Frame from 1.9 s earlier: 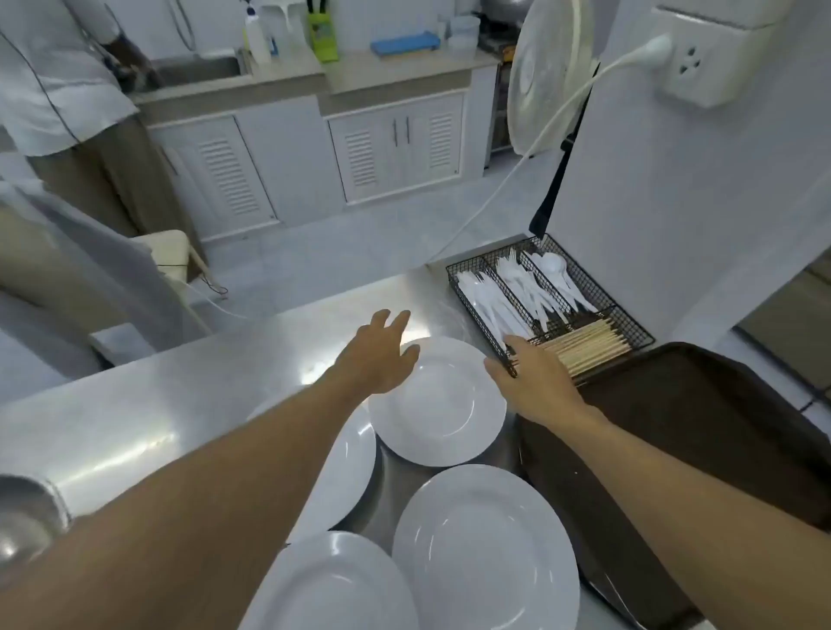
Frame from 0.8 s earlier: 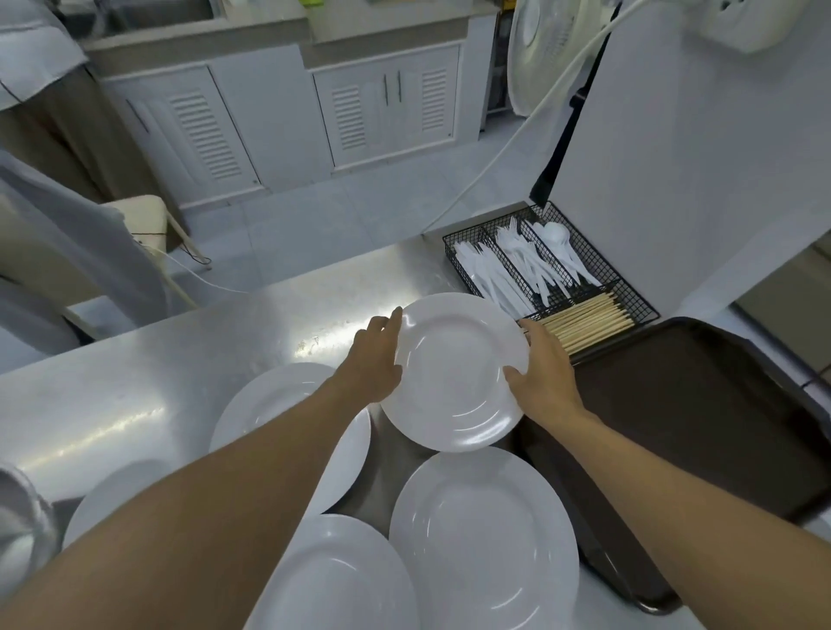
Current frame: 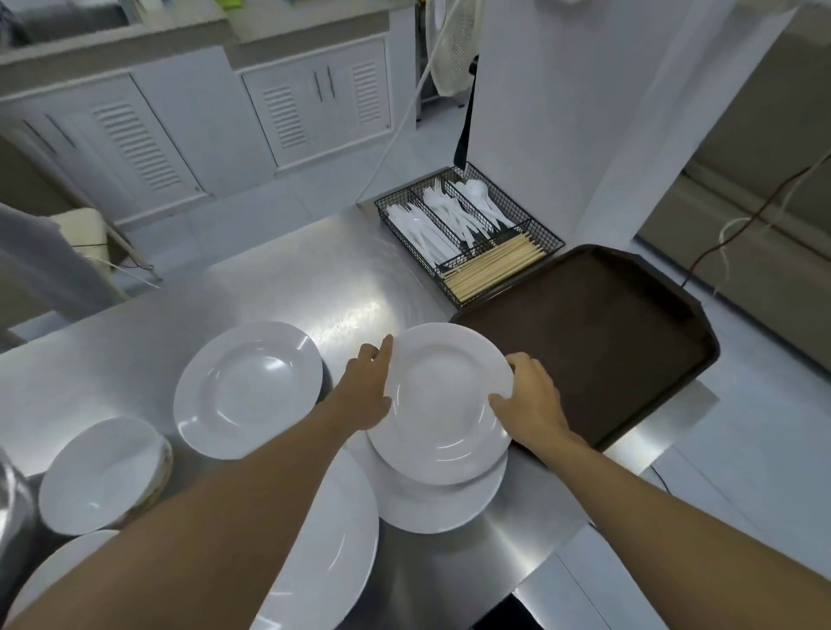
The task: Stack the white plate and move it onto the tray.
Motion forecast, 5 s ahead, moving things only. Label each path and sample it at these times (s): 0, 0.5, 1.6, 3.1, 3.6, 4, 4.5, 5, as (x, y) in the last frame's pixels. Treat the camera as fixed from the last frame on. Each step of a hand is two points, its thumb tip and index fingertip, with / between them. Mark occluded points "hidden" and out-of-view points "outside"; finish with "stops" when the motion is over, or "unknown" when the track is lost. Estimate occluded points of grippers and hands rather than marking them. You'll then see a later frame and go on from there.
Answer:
white plate: (440, 403) (434, 442) (388, 366) (255, 372) (261, 391) (271, 479) (283, 517) (315, 510)
left hand: (391, 398)/(387, 336) (390, 427)/(385, 368) (326, 376)/(312, 319) (204, 403)/(185, 365) (205, 427)/(170, 383) (214, 534)/(171, 484) (233, 560)/(179, 515) (258, 549)/(231, 504)
right hand: (491, 395)/(501, 365) (487, 434)/(501, 404) (441, 340)/(426, 308) (302, 337)/(291, 316) (305, 348)/(296, 337) (307, 419)/(298, 405) (313, 456)/(310, 436) (348, 447)/(326, 431)

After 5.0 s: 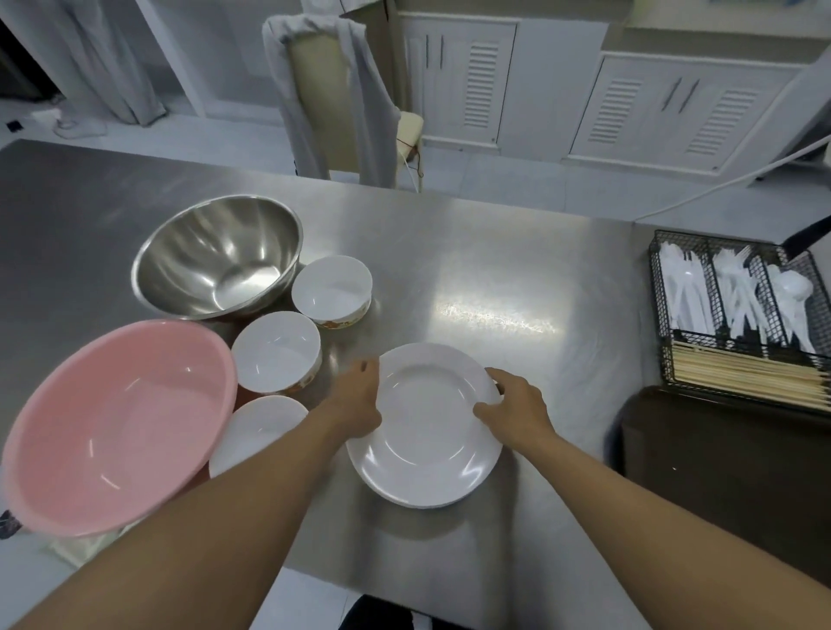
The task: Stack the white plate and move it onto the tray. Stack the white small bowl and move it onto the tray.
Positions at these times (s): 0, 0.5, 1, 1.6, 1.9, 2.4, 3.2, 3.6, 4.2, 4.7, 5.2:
white plate: (425, 423) (546, 403) (743, 457) (756, 486) (741, 482) (736, 452) (736, 452) (736, 452) hidden hidden hidden
small white bowl: (332, 290) (332, 290) (332, 290) (332, 290) (332, 290) (332, 290) (332, 290) (332, 290) (332, 290) (356, 289) (297, 312)
left hand: (373, 412)/(378, 370) (486, 375)/(495, 325) (661, 416)/(670, 362) (679, 443)/(687, 393) (670, 435)/(677, 382) (687, 374)/(699, 324) (468, 270)/(457, 227) (367, 291)/(357, 254) (336, 306)/(331, 285) (343, 310)/(329, 259) (281, 338)/(253, 274)
right hand: (479, 405)/(471, 380) (606, 400)/(605, 371) (816, 472)/(815, 439) (821, 503)/(829, 478) (806, 505)/(814, 479) (778, 410)/(820, 398) (533, 273)/(561, 248) (431, 276)/(454, 255) (354, 286)/(361, 264) (382, 290)/(370, 272) (325, 294)/(315, 283)

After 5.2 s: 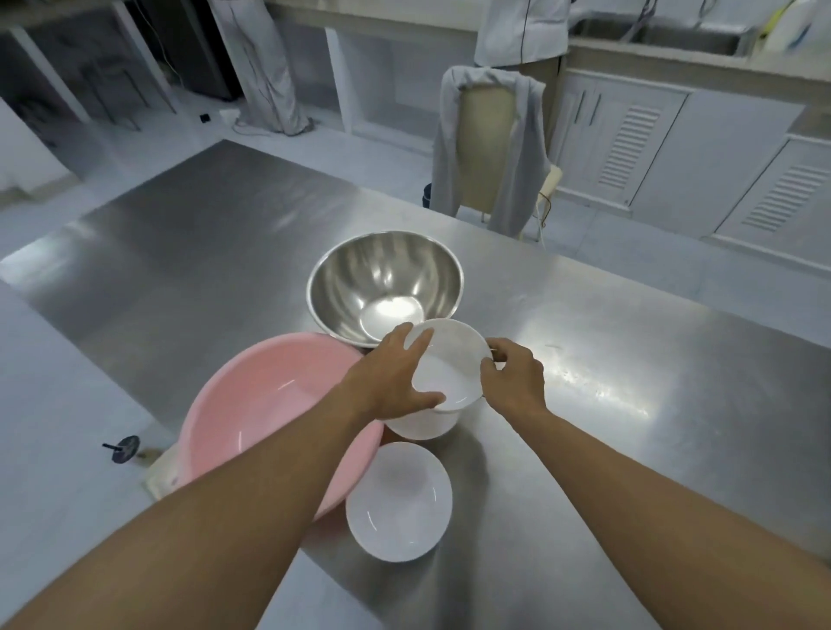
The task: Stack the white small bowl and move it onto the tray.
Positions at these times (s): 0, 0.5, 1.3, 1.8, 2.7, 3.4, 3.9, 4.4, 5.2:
small white bowl: (448, 364) (435, 394) (444, 401) (423, 451) (425, 485) (420, 502) (416, 505) (426, 505) (638, 460)
left hand: (443, 396)/(427, 323) (422, 415)/(413, 347) (420, 431)/(406, 356) (407, 493)/(383, 413) (429, 524)/(390, 449) (429, 553)/(380, 466) (410, 550)/(387, 469) (413, 542)/(393, 459) (608, 470)/(622, 386)
right hand: (490, 360)/(480, 344) (471, 380)/(467, 373) (490, 393)/(472, 390) (468, 435)/(458, 446) (465, 455)/(460, 462) (459, 460)/(455, 471) (458, 469)/(451, 484) (462, 477)/(449, 467) (687, 464)/(662, 456)

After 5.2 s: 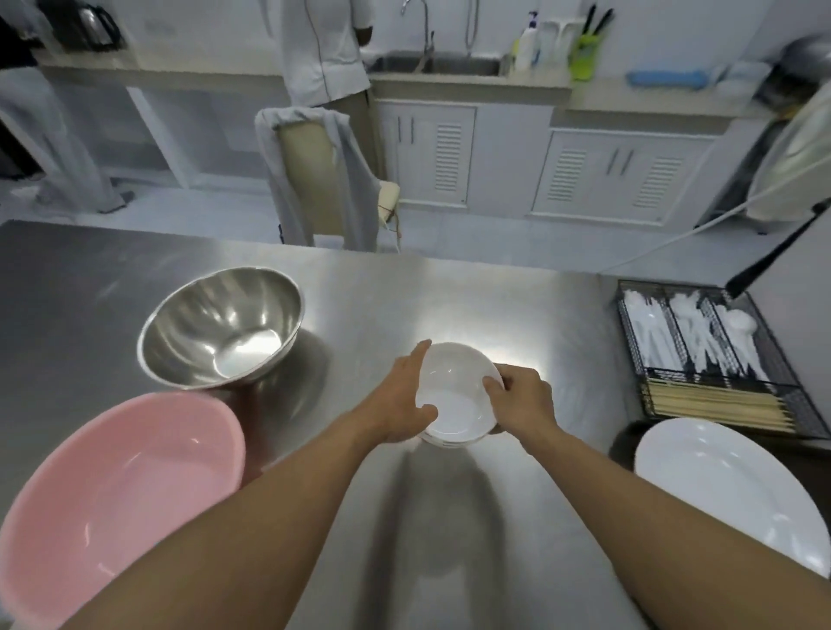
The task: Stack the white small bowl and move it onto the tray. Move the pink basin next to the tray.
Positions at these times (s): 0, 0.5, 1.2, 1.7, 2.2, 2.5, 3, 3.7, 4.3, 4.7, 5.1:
small white bowl: (457, 392) (623, 401) outside outside stops
pink plastic basin: (119, 500) (119, 500) (119, 500) (119, 500) (119, 500) (119, 500) (119, 500) (119, 500) (119, 500) (106, 504) (40, 495)
left hand: (437, 409)/(432, 340) (592, 403)/(602, 333) outside outside outside (809, 397)/(800, 354) (604, 333)/(595, 293) (330, 324)/(317, 290) (177, 393)/(163, 363) (48, 546)/(54, 497) outside
right hand: (493, 383)/(476, 383) (670, 403)/(648, 383) outside outside outside outside (660, 335)/(678, 319) (380, 313)/(402, 293) (236, 374)/(261, 364) (220, 444)/(224, 423) (167, 424)/(163, 400)

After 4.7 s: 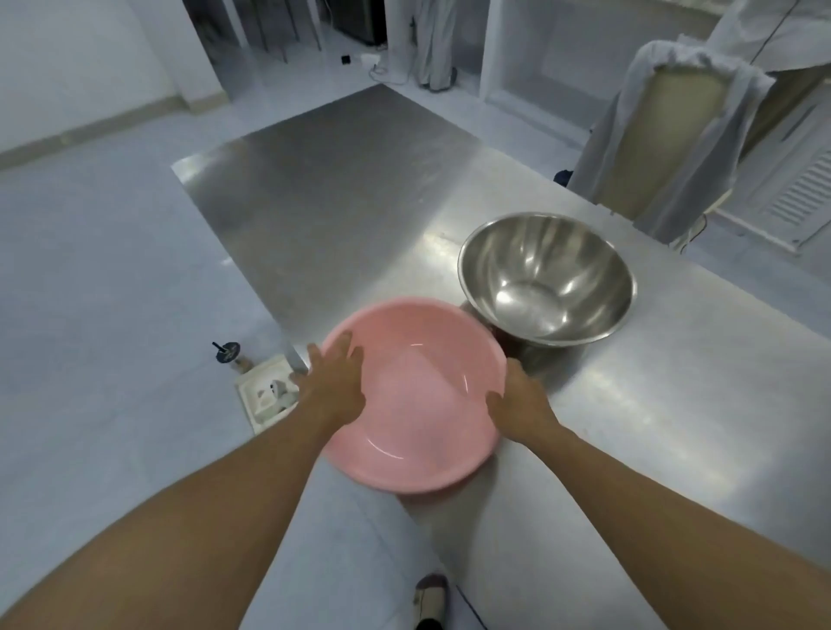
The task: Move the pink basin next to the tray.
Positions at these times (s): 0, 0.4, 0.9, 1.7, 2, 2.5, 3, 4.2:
pink plastic basin: (413, 395) (388, 365) (515, 244) (572, 254) (583, 278) (665, 354) outside outside
left hand: (348, 385)/(360, 347) (296, 359)/(318, 327) (400, 257)/(426, 225) (469, 264)/(486, 248) (476, 279)/(496, 259) (528, 318)/(557, 300) (656, 388)/(698, 370) outside
right hand: (496, 395)/(500, 374) (475, 354)/(476, 327) (604, 271)/(605, 243) (641, 295)/(632, 288) (648, 329)/(637, 320) (735, 417)/(719, 401) outside outside

